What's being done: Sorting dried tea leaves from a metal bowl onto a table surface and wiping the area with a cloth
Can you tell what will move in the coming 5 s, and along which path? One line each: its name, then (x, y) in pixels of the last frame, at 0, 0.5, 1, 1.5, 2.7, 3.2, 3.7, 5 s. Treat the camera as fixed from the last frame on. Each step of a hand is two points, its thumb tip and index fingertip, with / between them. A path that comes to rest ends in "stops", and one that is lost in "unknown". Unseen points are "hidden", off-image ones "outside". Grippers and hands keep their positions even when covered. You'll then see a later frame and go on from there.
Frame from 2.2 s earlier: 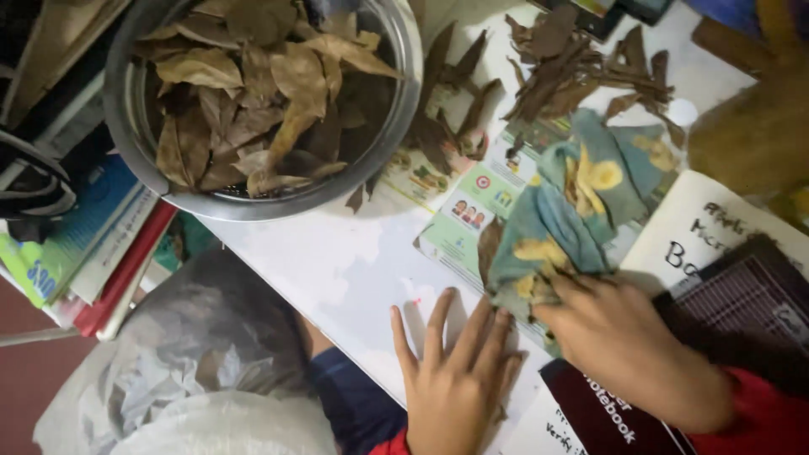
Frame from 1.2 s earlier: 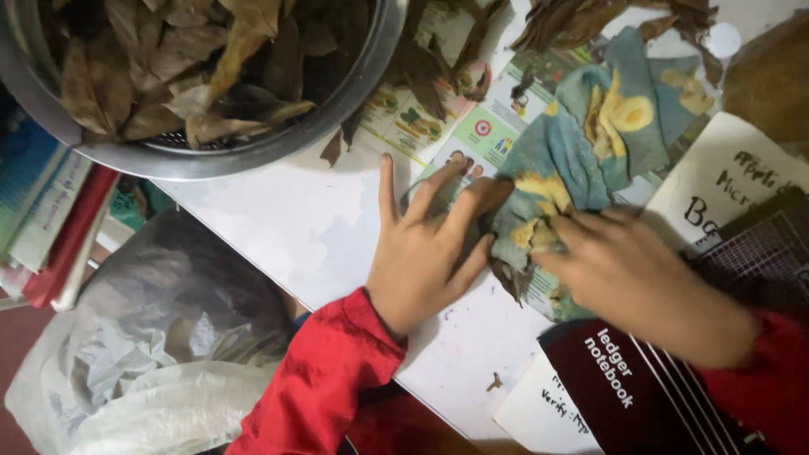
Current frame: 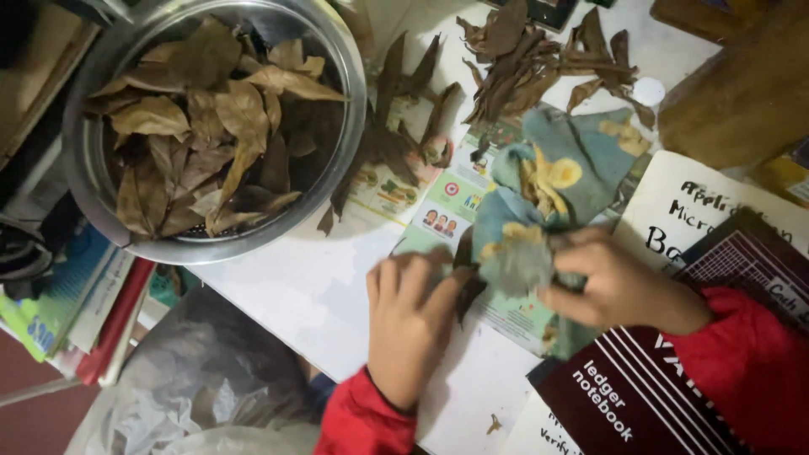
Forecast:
teal cloth with yellow flowers: (550, 202) (570, 202) (548, 207) (544, 205) (574, 177) (575, 169) (565, 174) (534, 175)
long dark brown leaf: (466, 272) (469, 269) (448, 268) (444, 276) (207, 149) (199, 153) stops
broad brown leaf: hidden hidden hidden hidden hidden hidden (438, 170) (427, 259)
left hand: (470, 286)/(472, 268) (460, 315)/(457, 319) (458, 316)/(440, 340) (435, 315)/(427, 334) (234, 148)/(219, 209) (503, 46)/(511, 44) (458, 161)/(452, 142) (432, 290)/(438, 280)
right hand: (539, 291)/(569, 301) (565, 250)/(564, 258) (513, 309)/(529, 327) (493, 296)/(506, 282) (528, 264)/(525, 268) (514, 274)/(520, 269) (511, 268)/(513, 266) (489, 249)/(481, 245)

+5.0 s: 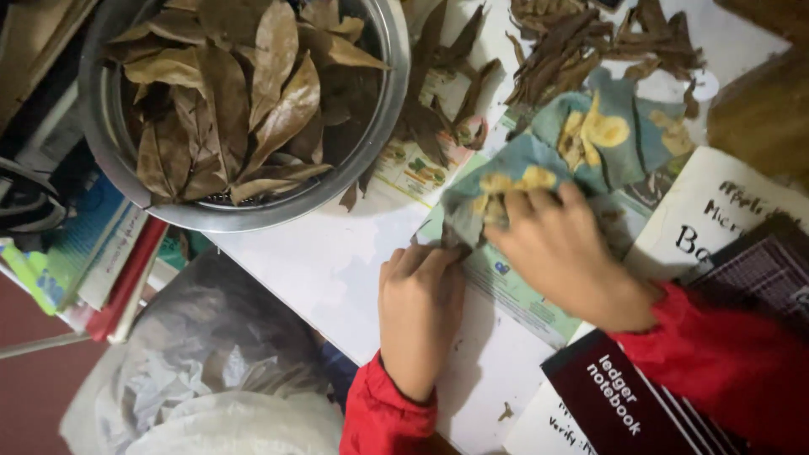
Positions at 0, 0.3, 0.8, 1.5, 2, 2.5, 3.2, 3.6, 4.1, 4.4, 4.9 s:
teal cloth with yellow flowers: (569, 158) (591, 154) (571, 188) (582, 164) (591, 183) (557, 183) (536, 184) (538, 158) (540, 192) (542, 172) (564, 157)
broad brown leaf: (450, 238) (455, 224) (463, 255) (452, 270) (459, 257) (446, 245) (439, 224) (433, 166) (446, 241) (448, 248) (445, 278)
left hand: (453, 271)/(460, 260) (426, 260)/(431, 243) (479, 292)/(467, 232) (498, 327)/(458, 313) (436, 308)/(441, 311) (428, 278)/(429, 267) (447, 310)/(419, 286) (443, 294)/(420, 272) (450, 308)/(426, 279) (450, 300)/(430, 285) (424, 336)/(424, 307)
right hand: (513, 232)/(505, 228) (530, 240)/(531, 246) (579, 297)/(548, 300) (520, 225)/(512, 229) (507, 218)/(536, 218) (509, 286)/(510, 294) (517, 278)/(508, 284) (505, 245)/(501, 258) (523, 301)/(541, 320) (519, 284)/(523, 301) (503, 228)/(516, 239)

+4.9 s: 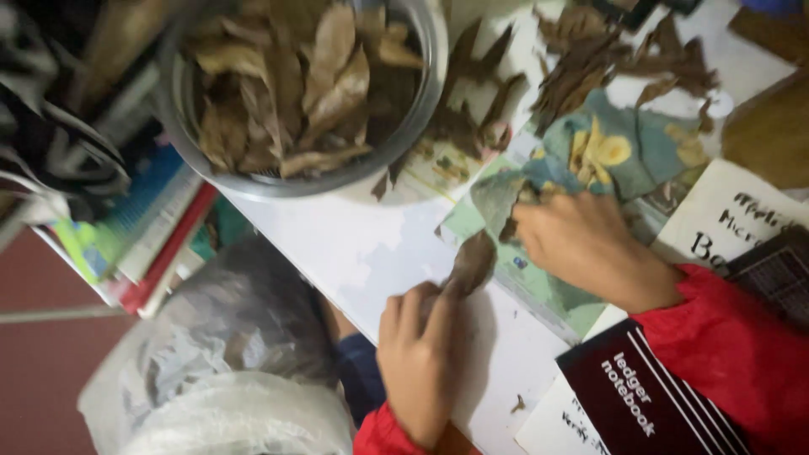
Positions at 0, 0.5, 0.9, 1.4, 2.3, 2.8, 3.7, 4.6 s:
teal cloth with yellow flowers: (588, 158) (589, 186) (609, 178) (600, 184) (606, 156) (583, 164) (594, 160) (599, 179)
broad brown leaf: (469, 268) (393, 195) (317, 121) stops
narrow brown leaf: hidden hidden hidden hidden (490, 219) (467, 240) (484, 231) (498, 236)
left hand: (453, 308)/(454, 281) (419, 110)/(424, 52) (579, 68)/(563, 55) (523, 75)/(519, 64) (486, 248)/(492, 213) (480, 270)/(479, 240) (480, 256)/(468, 252) (494, 245)/(487, 229)
right hand: (528, 222)/(539, 234) (524, 305)/(517, 321) (512, 313)/(516, 321) (515, 304)/(511, 314) (568, 238)/(589, 267) (541, 251)/(550, 265) (554, 239)/(537, 245) (569, 264)/(587, 271)

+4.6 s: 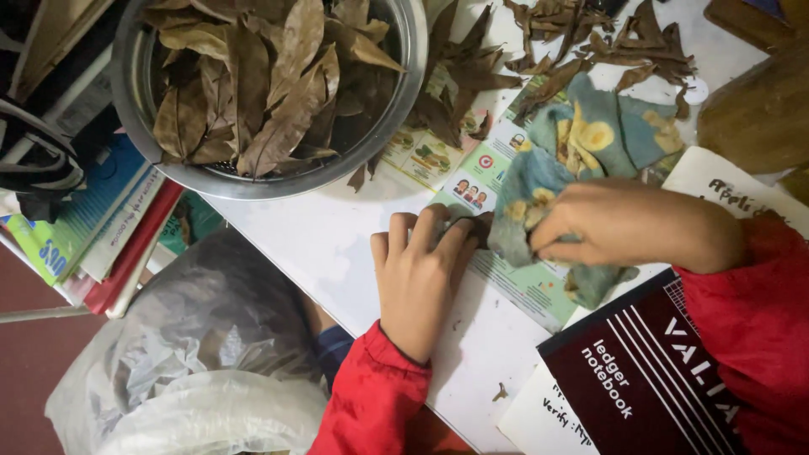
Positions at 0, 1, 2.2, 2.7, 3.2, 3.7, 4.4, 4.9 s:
teal cloth with yellow flowers: (579, 171) (573, 165) hidden hidden (587, 153) (581, 148) (569, 163) (566, 161)
narrow brown leaf: (478, 230) (493, 253) hidden hidden hidden (503, 252) (499, 258) (496, 263)
left hand: (474, 239)/(466, 223) (476, 258)/(470, 166) unknown
right hand: (549, 257)/(566, 264) (541, 237)/(573, 261) unknown

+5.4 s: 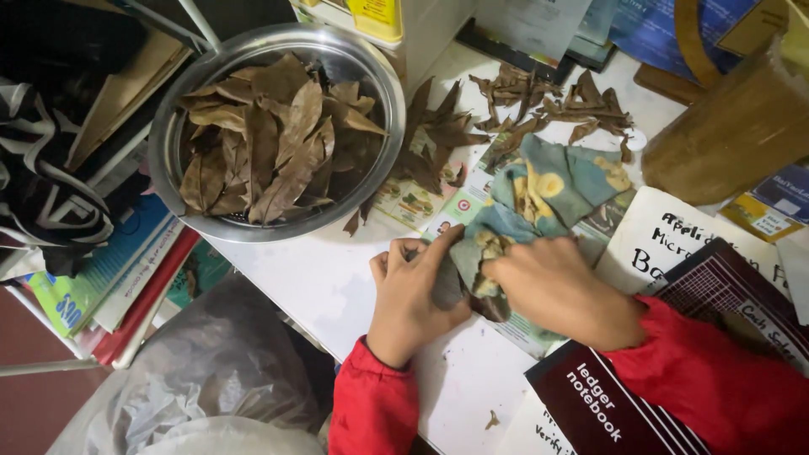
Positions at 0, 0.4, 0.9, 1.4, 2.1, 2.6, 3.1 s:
teal cloth with yellow flowers: (537, 202) (537, 207) (537, 207) (552, 195) (560, 190) (562, 188) (555, 193)
narrow brown leaf: (483, 298) (464, 259) (472, 281) (433, 231) (278, 158) stops
small dark curled leaf: hidden hidden hidden hidden hidden (478, 142) (443, 249)
left hand: (465, 307)/(459, 227) (466, 309)/(460, 227) (468, 304)/(459, 231) (406, 260)/(409, 261) (393, 129)/(408, 114) (478, 132)/(484, 125) (455, 249)/(452, 249)
right hand: (512, 276)/(504, 287) (514, 292)/(517, 304) (530, 282)/(532, 294) (543, 287)/(549, 293) (528, 288)/(525, 300) (531, 286)/(521, 302) (503, 268)/(513, 268)

